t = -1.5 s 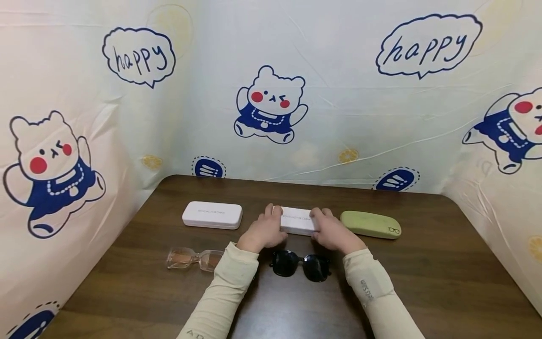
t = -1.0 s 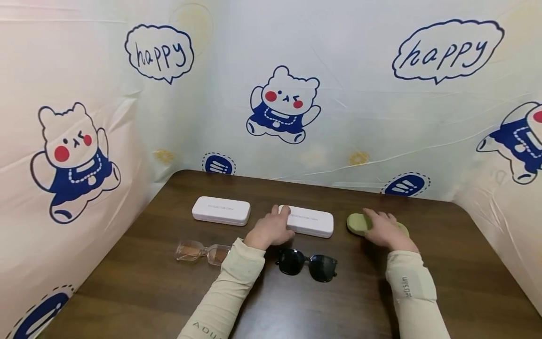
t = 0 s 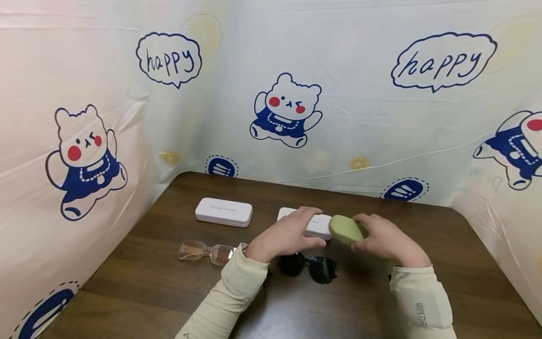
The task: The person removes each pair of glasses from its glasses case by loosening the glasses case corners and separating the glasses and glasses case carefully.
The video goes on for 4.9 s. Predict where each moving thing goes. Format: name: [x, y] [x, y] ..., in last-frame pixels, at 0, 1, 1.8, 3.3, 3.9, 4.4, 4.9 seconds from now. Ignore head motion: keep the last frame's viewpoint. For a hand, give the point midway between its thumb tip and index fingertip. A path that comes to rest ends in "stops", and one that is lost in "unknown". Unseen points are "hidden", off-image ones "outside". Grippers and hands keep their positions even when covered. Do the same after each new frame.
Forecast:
green glasses case: [354, 233] [291, 326] [296, 322] [312, 309] [307, 310] [307, 310] [312, 310]
dark-framed sunglasses with amber lenses: hidden hidden hidden [315, 319] [296, 316] [297, 312] [347, 272]
left hand: [315, 228] [283, 318] [282, 305] [293, 310] [287, 309] stops

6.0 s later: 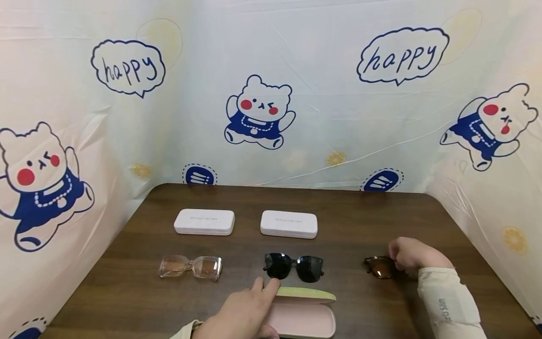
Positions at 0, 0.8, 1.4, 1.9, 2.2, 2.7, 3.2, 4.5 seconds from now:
green glasses case: [299, 314] [299, 313] [289, 310] [288, 313] [281, 313] [278, 315] [277, 314] hidden
right hand: [394, 263] [359, 257] [272, 306] [271, 319] [271, 319] [272, 320] [272, 324] unknown

